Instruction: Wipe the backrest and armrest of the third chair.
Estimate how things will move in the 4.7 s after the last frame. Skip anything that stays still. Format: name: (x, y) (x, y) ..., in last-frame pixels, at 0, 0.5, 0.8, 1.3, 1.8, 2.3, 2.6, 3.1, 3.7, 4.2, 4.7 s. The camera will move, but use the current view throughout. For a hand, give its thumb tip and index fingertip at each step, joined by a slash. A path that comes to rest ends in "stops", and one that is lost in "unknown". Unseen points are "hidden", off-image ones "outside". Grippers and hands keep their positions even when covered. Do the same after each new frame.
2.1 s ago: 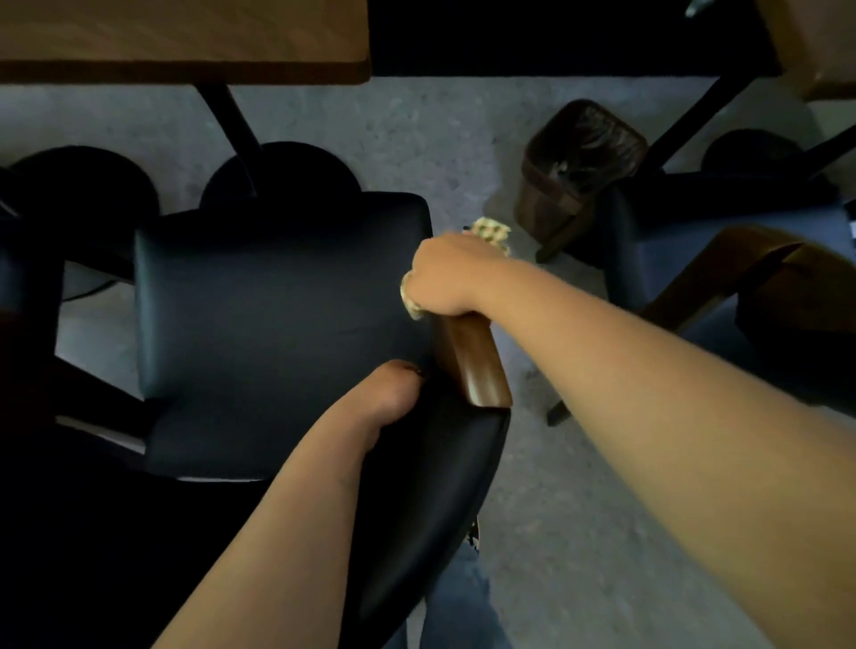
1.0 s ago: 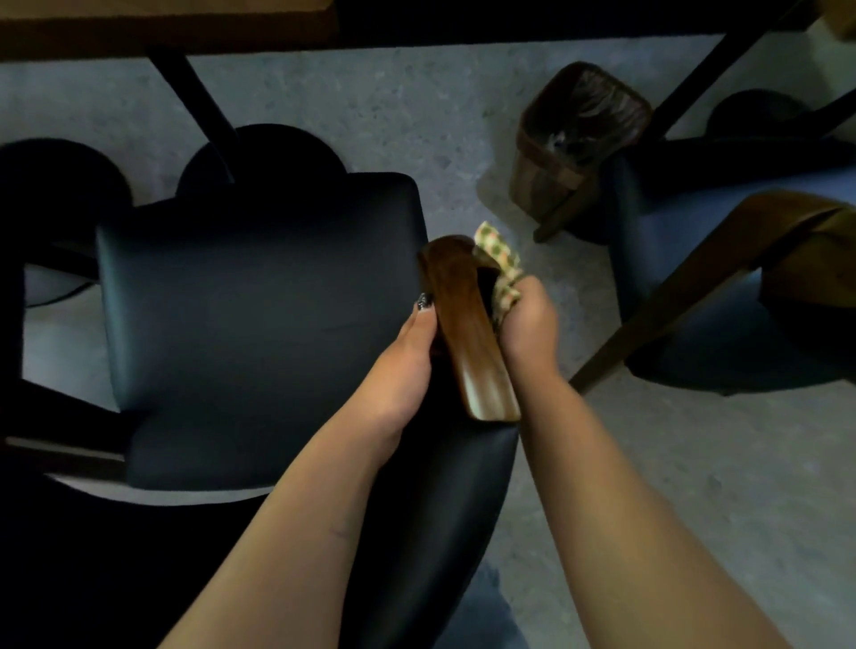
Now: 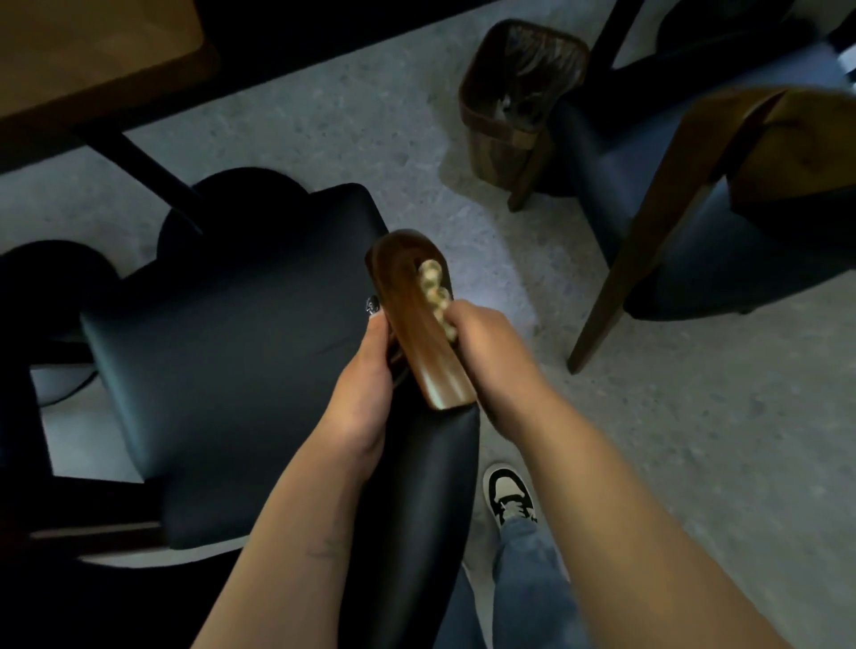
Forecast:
green and beige checkered cloth: (436, 297) (469, 345) (454, 322) (479, 373) (520, 456) (396, 458) (359, 543) outside outside outside outside
left hand: (385, 308)/(442, 326) (388, 301)/(445, 324) (388, 300)/(446, 324) (404, 329)/(442, 350) (397, 479)/(395, 546) (326, 538)/(340, 591) outside outside outside outside outside
right hand: (442, 308)/(427, 341) (475, 354)/(454, 387) (452, 341)/(432, 364) (455, 337)/(419, 354) (541, 450)/(504, 467) (403, 438)/(435, 475) (372, 547)/(411, 548) outside outside outside outside

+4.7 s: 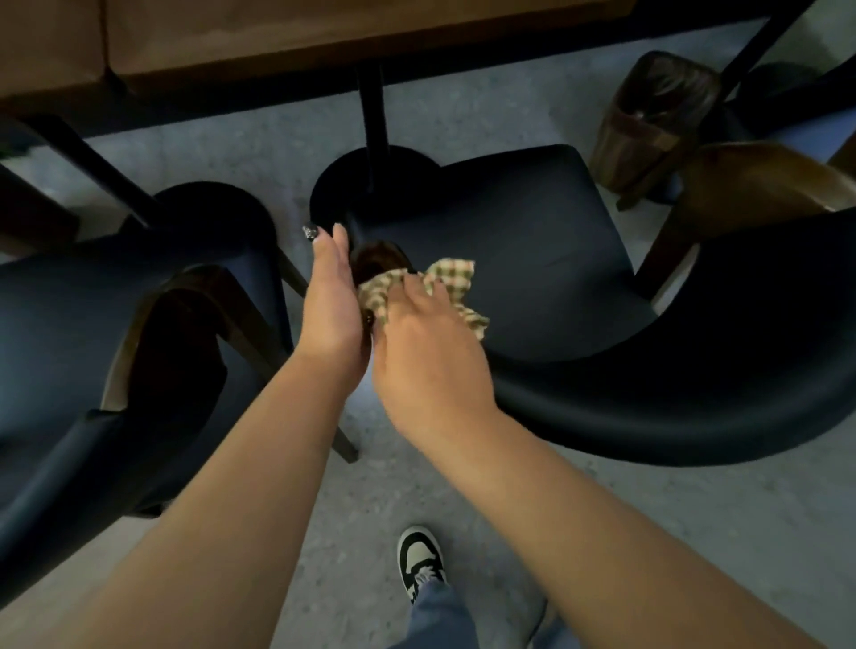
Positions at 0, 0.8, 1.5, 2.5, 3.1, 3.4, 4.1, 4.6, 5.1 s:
green and beige checkered cloth: (425, 292) (360, 281) (401, 326) (618, 401) (498, 324) (474, 346) (503, 345) (517, 351) (475, 340)
left hand: (290, 255)/(324, 249) (296, 278)/(333, 281) (301, 297)/(341, 297) (442, 327)/(407, 319) (415, 329)/(392, 315) (413, 324)/(403, 315) (419, 321)/(398, 319) (418, 322)/(401, 341) (416, 321)/(394, 341)
right hand: (382, 317)/(394, 275) (341, 256)/(354, 269) (390, 363)/(390, 350) (630, 420)/(594, 413) (472, 307)/(474, 324) (446, 323)/(456, 353) (503, 349)/(474, 359) (494, 337)/(507, 354) (478, 339)/(490, 356)

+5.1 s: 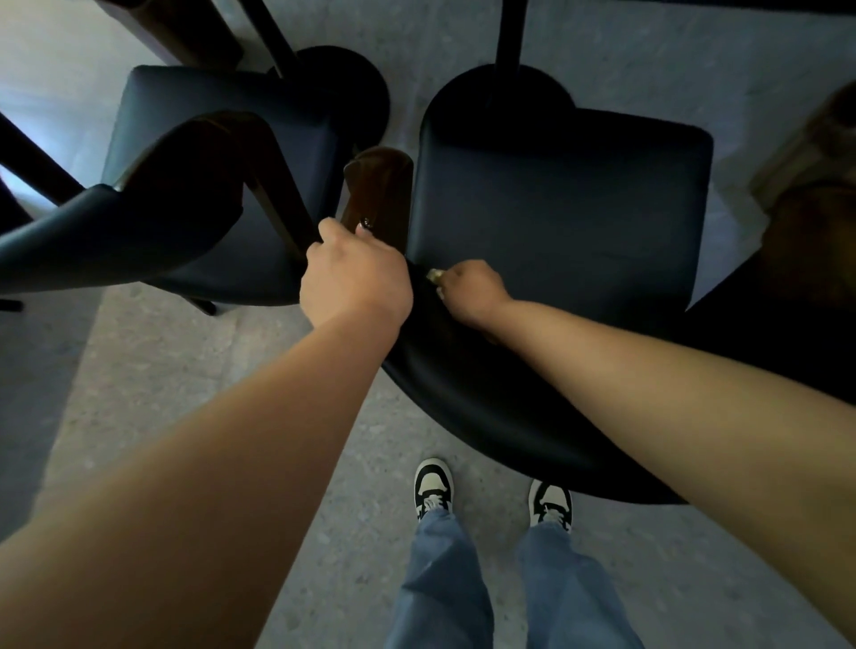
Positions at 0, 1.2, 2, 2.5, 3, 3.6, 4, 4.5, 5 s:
green and beige checkered cloth: (437, 280) (468, 314) (486, 319) (526, 323) (507, 324) (545, 311) (582, 353) (548, 351) (626, 377)
left hand: (352, 226)/(337, 237) (350, 224)/(338, 234) (355, 224)/(341, 236) (351, 223)/(338, 236) (350, 222)/(336, 233) (384, 242)/(333, 220) (521, 305)/(499, 329) (520, 306)/(497, 334) (509, 309)/(492, 337)
right hand: (441, 281)/(443, 300) (429, 278)/(444, 301) (494, 345)/(452, 324) (507, 305)/(505, 327) (509, 334)/(487, 343) (548, 328)/(516, 325) (561, 344)/(569, 361) (554, 350)/(546, 349) (647, 396)/(589, 384)

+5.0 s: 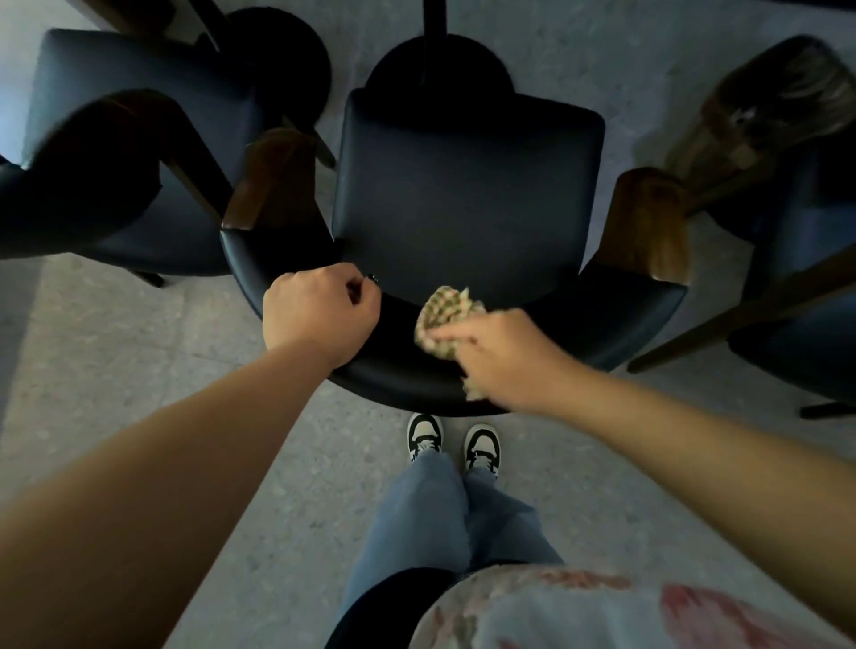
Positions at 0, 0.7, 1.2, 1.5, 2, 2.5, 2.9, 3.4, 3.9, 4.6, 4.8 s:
green and beige checkered cloth: (449, 325) (488, 316) (484, 330) (527, 292) (511, 299) (561, 284) (560, 289) (559, 295) (612, 261) (623, 186) (626, 206)
right hand: (458, 338)/(427, 332) (478, 304)/(477, 309) (482, 360)/(449, 363) (506, 266)/(492, 277) (520, 313)/(497, 321) (540, 261)/(514, 270) (555, 287)/(556, 287) (578, 326)/(534, 329) (601, 268)/(607, 285) (596, 214)/(605, 211) (592, 221)/(615, 228)

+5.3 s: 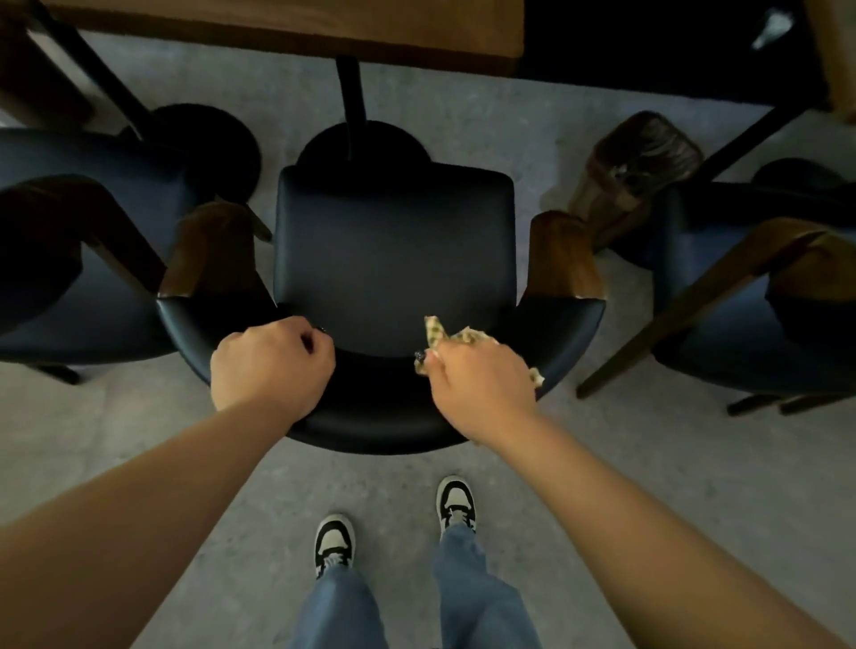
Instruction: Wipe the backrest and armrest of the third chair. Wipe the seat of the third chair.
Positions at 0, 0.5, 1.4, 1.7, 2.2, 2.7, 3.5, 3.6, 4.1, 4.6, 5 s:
green and beige checkered cloth: (465, 347) (452, 353) (433, 361) (425, 346) (267, 375) (233, 319) (384, 178) (378, 182) (334, 247) (373, 237) (363, 200)
left hand: (317, 324)/(306, 361) (320, 327)/(310, 363) (332, 369)/(347, 386) (328, 363)/(344, 366) (223, 377)/(203, 358) (160, 278)/(151, 290) (346, 168)/(338, 180) (339, 163)/(337, 177) (357, 189)/(340, 192) (349, 222)/(331, 213) (290, 158)/(288, 158)
right hand: (428, 345)/(435, 339) (426, 333)/(438, 351) (409, 347)/(428, 361) (409, 338)/(423, 350) (213, 353)/(234, 345) (188, 350)/(194, 262) (451, 116)/(460, 115) (476, 134)/(473, 131) (371, 238)/(374, 213) (424, 208)/(405, 223) (391, 202)/(410, 191)

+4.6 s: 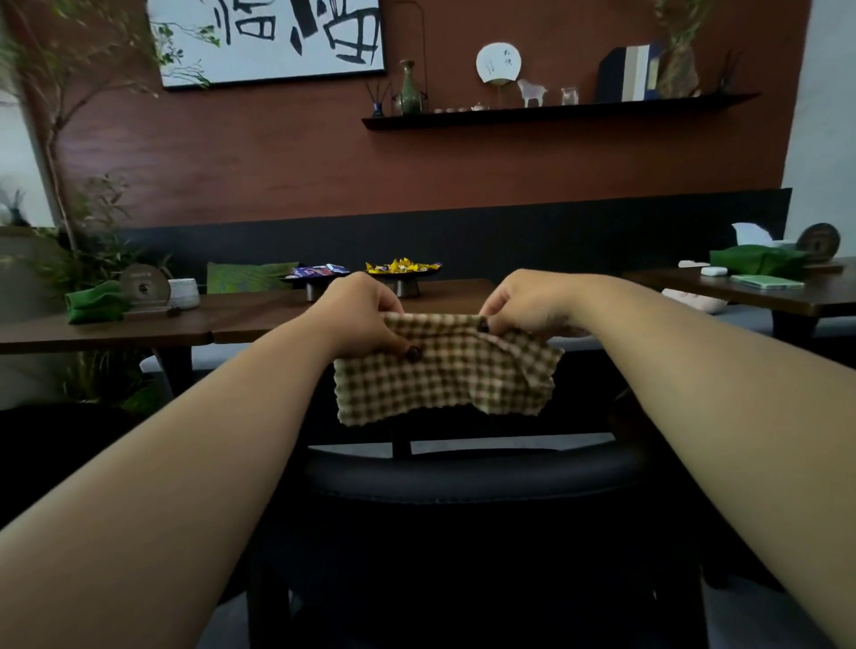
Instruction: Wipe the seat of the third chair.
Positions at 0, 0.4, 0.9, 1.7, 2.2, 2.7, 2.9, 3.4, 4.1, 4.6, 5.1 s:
green and beige checkered cloth: (444, 367) (435, 323) (432, 333) (274, 268) (145, 466) (202, 461) (206, 490) (228, 495) (186, 538) (237, 566) (237, 519)
left hand: (420, 353)/(406, 336) (378, 294)/(376, 293) (388, 288)/(387, 297) (269, 248)/(254, 239) (165, 466)/(170, 423) (211, 463)/(212, 428) (221, 525)/(223, 463) (235, 495)/(238, 469) (217, 539)/(181, 503) (341, 555)/(269, 500) (217, 626)/(121, 562)
right hand: (490, 329)/(475, 341) (462, 300)/(475, 309) (492, 289)/(500, 294) (418, 230)/(384, 226) (190, 435)/(240, 445) (245, 381)/(257, 419) (259, 378)/(239, 417) (254, 385)/(256, 426) (246, 378)/(253, 420) (186, 503)/(150, 503) (251, 595)/(225, 527)

